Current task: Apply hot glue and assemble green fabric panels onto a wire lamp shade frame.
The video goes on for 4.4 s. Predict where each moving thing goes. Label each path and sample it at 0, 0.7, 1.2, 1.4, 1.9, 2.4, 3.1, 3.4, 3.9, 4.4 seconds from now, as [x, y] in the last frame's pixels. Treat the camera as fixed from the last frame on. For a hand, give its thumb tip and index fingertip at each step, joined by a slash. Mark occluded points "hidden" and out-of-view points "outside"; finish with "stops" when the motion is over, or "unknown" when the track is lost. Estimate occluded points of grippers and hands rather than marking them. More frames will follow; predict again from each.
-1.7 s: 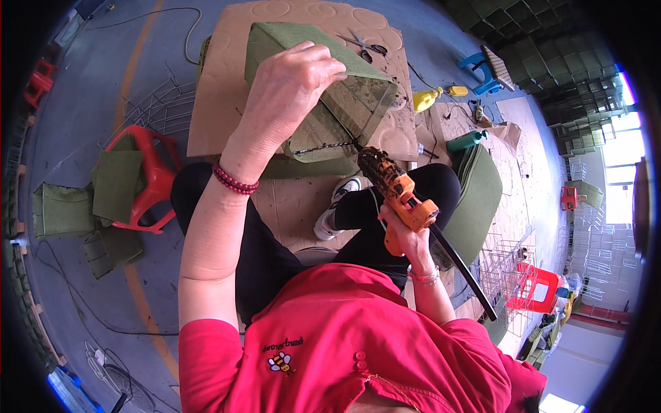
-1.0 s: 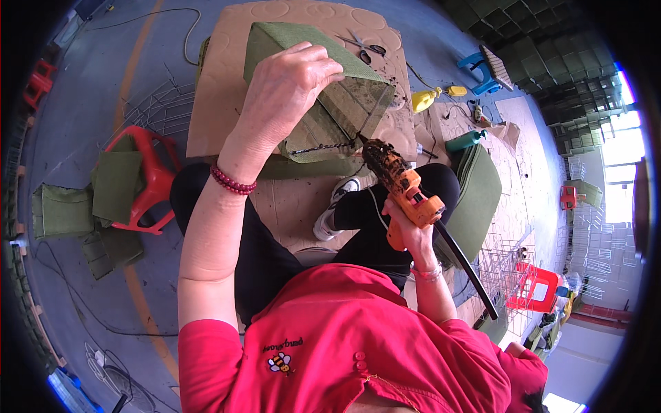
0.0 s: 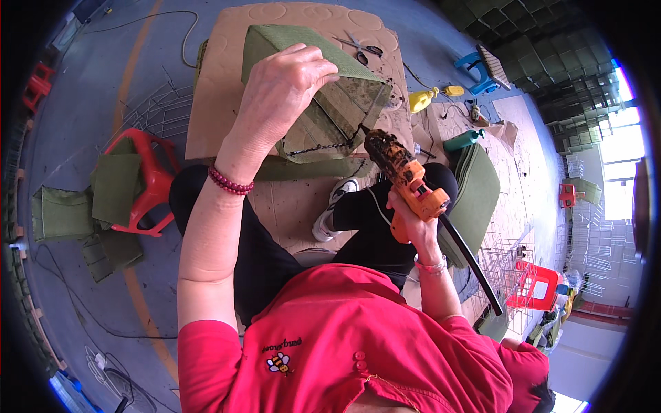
green fabric-covered wire frame: [323, 95] [322, 94] [322, 95] [321, 96] [320, 94] [319, 94] [316, 92] [307, 89] [292, 65] [258, 55]
orange hot glue gun: [406, 177] [418, 167] [413, 172] [410, 173] [407, 174] [418, 161] [420, 168] [433, 121] [392, 106] [392, 112]
right hand: [388, 196]/[393, 187] [398, 186]/[399, 175] [394, 190]/[397, 183] [392, 191]/[395, 183] [391, 192]/[393, 182] [399, 180]/[399, 172] [400, 191]/[401, 179] [428, 127]/[414, 123] [395, 92]/[379, 108] [434, 106]/[429, 114]

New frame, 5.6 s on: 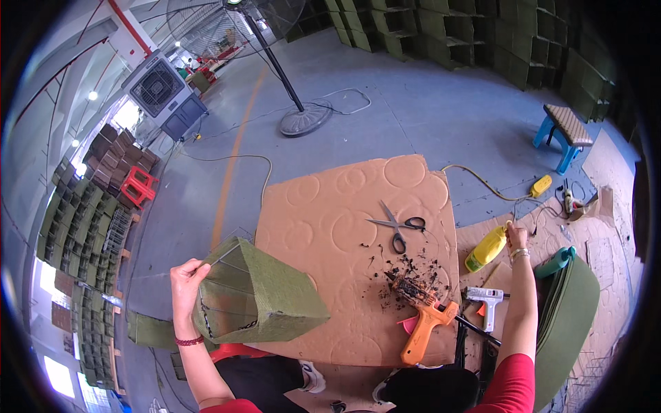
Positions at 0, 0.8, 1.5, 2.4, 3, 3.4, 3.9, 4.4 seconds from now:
green fabric-covered wire frame: [255, 294] [261, 287] [261, 287] [261, 287] [256, 276] [254, 301] stops
left hand: [211, 265]/[210, 270] [186, 266]/[183, 254] outside/[197, 360] [260, 342]/[253, 332] [281, 315]/[269, 313] [256, 348]/[247, 347] [257, 347]/[245, 346] [264, 355]/[262, 354]
right hand: [509, 220]/[507, 232] [498, 231]/[491, 232] [260, 410]/[251, 371] [311, 338]/[289, 326] [251, 249]/[266, 219] [261, 300]/[264, 267] [274, 325]/[268, 320] [291, 359]/[267, 354]

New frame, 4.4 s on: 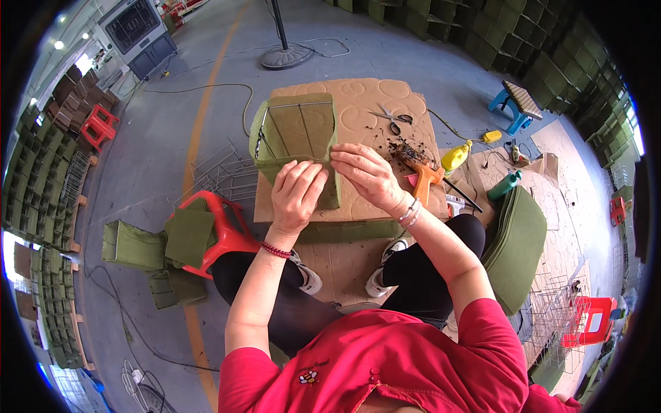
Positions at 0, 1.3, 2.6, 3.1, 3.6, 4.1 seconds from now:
left hand: [319, 180]/[323, 172] [301, 164]/[302, 150] [281, 172]/[287, 158] [296, 177]/[301, 162] [308, 179]/[313, 165] [309, 177]/[310, 166]
right hand: [348, 177]/[336, 163] [347, 182]/[339, 164] [309, 180]/[303, 167] [354, 156]/[341, 141] [358, 171]/[340, 159] [355, 165]/[350, 156]

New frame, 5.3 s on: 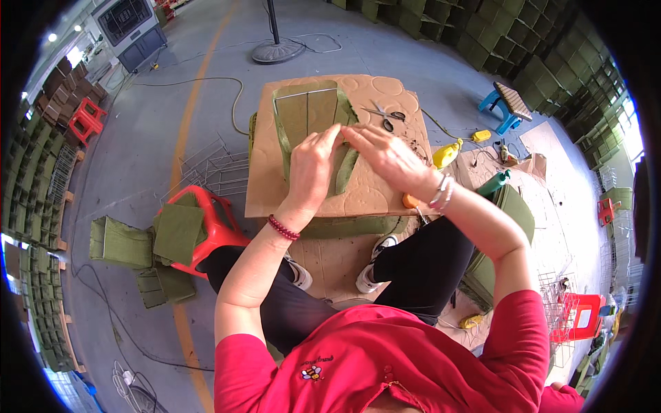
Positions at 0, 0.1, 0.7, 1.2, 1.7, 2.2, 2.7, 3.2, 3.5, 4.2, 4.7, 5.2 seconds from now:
left hand: [335, 143]/[337, 128] [326, 145]/[328, 128] [311, 150]/[310, 135] [321, 144]/[321, 127] [292, 166]/[294, 151] [327, 153]/[336, 124] [274, 147]/[274, 135] [316, 149]/[328, 127] [344, 139]/[354, 123] [307, 148]/[317, 132] [293, 127]/[300, 111] [310, 148]/[321, 128]
right hand: [360, 154]/[345, 133] [354, 159]/[341, 140] [350, 149]/[342, 143] [338, 146]/[330, 141] [325, 155]/[319, 141] [342, 153]/[335, 149] [337, 151]/[334, 141] [339, 155]/[329, 144] [354, 151]/[353, 145] [331, 158]/[326, 141] [342, 139]/[335, 131] [330, 157]/[326, 147]

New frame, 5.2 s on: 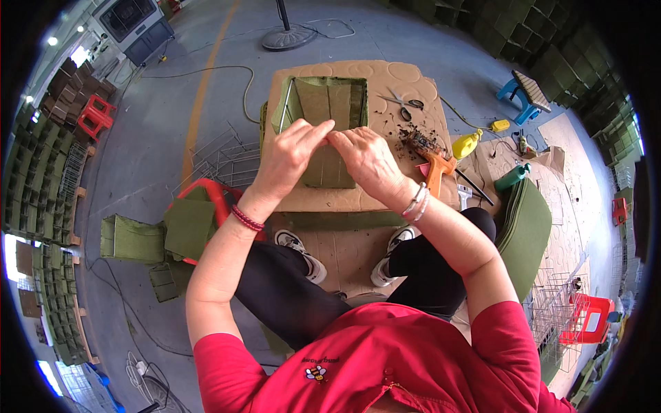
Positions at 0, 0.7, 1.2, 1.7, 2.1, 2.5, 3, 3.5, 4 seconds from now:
green fabric-covered wire frame: [325, 126] [322, 128] [326, 127] [331, 170] [333, 182] [333, 196] [339, 206] [327, 171] [331, 183]
left hand: [319, 142]/[330, 121] [311, 150]/[322, 129] [321, 150]/[327, 134] [330, 207]/[333, 187] [335, 232]/[343, 209] [342, 264]/[348, 256] [348, 275]/[354, 265] [328, 223]/[340, 198] [343, 129]/[342, 117]
right hand: [340, 152]/[336, 141] [343, 159]/[332, 138] [336, 156]/[333, 149] [372, 226]/[368, 213] [375, 236]/[372, 225] [378, 252]/[375, 245] [374, 265]/[363, 254] [353, 234]/[352, 215] [380, 182]/[390, 160]

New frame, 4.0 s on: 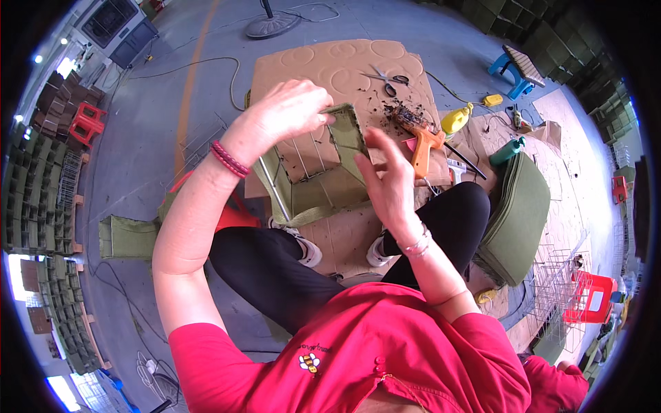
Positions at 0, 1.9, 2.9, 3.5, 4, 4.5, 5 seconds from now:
green fabric-covered wire frame: [313, 163] [316, 130] [312, 132] [301, 139] [296, 139] stops
orange hot glue gun: [423, 137] [423, 137] [446, 117] [406, 202] [379, 212] [358, 234] [341, 248]
left hand: [322, 107]/[320, 96] [302, 118]/[302, 98] [300, 112]/[292, 97] [280, 134]/[269, 115] [271, 131]/[259, 114] [271, 139]/[258, 120] [259, 137]/[245, 123]
right hand: [363, 159]/[372, 136] [363, 91]/[358, 78] [452, 145]/[447, 133] [426, 230]/[385, 220] [382, 239]/[365, 225] [351, 262]/[346, 237] [340, 272]/[347, 253]

